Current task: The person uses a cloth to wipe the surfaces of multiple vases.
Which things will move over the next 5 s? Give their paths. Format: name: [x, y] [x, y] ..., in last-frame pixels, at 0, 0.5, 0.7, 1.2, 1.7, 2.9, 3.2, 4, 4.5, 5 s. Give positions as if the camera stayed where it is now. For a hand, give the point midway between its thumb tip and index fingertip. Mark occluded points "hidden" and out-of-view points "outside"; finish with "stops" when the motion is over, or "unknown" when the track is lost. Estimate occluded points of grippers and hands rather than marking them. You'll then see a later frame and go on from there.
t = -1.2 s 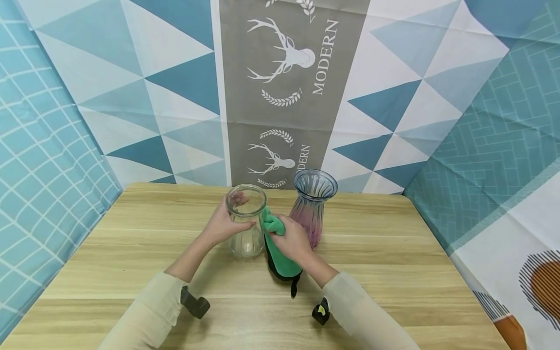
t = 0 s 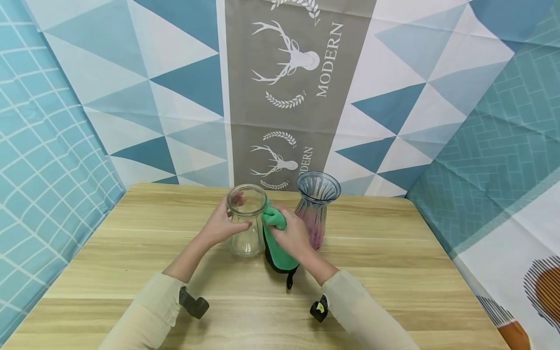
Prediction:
green and black cleaning cloth: [280, 246] [281, 250] [282, 250] [280, 244] [279, 244] [288, 248] [294, 248] [314, 252] [331, 253] [345, 250]
left hand: [241, 208] [241, 208] [240, 208] [240, 207] [241, 208] [233, 213] [226, 220] [249, 240] [267, 236] [283, 223]
right hand: [263, 216] [263, 226] [264, 224] [265, 214] [261, 215] [271, 220] [275, 221] [295, 224] [316, 224] [334, 220]

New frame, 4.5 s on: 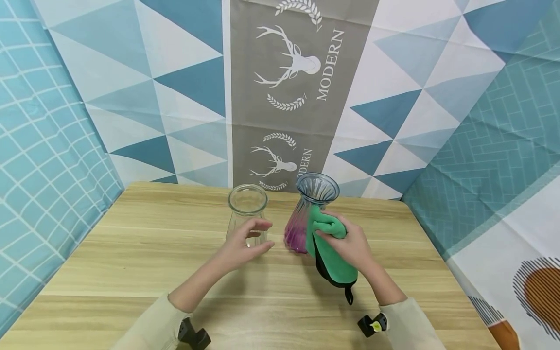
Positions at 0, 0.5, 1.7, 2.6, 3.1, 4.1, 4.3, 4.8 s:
green and black cleaning cloth: [330, 252] [343, 249] [332, 242] [328, 249] [331, 251] [329, 252] [330, 255] [334, 244]
left hand: [267, 235] [283, 222] [299, 208] stops
right hand: [315, 224] [332, 220] [328, 208] [321, 219] [324, 221] [322, 225] [322, 227] [330, 214]

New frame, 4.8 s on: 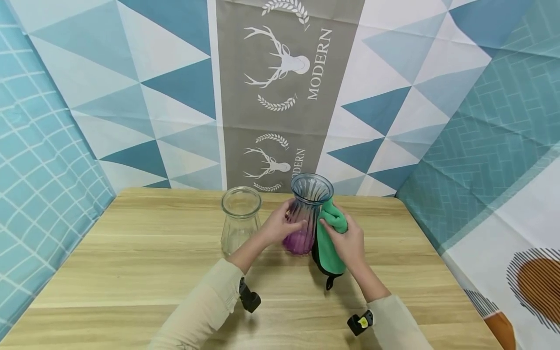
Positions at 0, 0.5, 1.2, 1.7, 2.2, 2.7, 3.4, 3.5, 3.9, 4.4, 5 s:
green and black cleaning cloth: [329, 244] [324, 248] [329, 247] [323, 243] [324, 255] [329, 244] [329, 250] [328, 253] [330, 254] [330, 243] [330, 252]
right hand: [323, 213] [317, 220] [323, 219] [320, 213] [317, 226] [324, 216] [319, 224] [319, 227] [320, 226] [323, 212] [319, 227]

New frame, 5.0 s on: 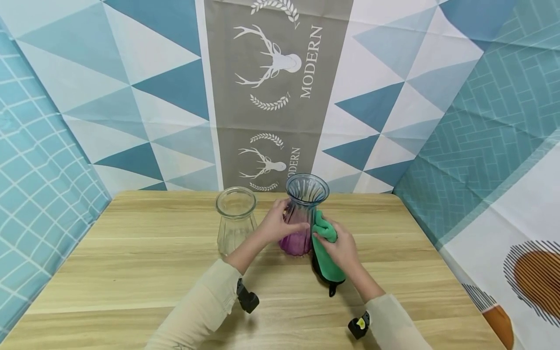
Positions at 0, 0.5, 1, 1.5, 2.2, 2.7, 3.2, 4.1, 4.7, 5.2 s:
right hand: [315, 226] [318, 218] [317, 213] [315, 226] [319, 211] [315, 218] [315, 227] [315, 219] [316, 225] [318, 211]

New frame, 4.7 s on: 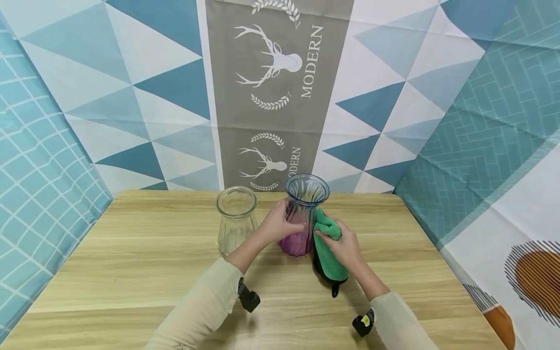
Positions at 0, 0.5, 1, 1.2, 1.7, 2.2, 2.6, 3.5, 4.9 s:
green and black cleaning cloth: [328, 251] [328, 239] [327, 248] [328, 250] [330, 245] stops
right hand: [316, 225] [318, 211] [315, 221] [316, 226] [318, 218] [317, 214] [315, 223] [321, 212] [320, 217]

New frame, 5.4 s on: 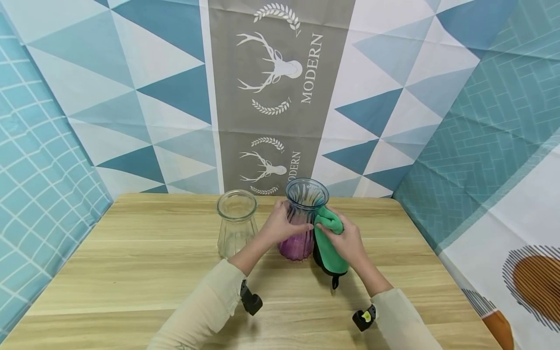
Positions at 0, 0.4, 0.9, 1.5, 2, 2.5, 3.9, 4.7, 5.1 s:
right hand: [318, 218] [316, 221] [315, 230] [320, 215] [316, 220] [315, 229] [317, 218] [316, 228] [319, 219]

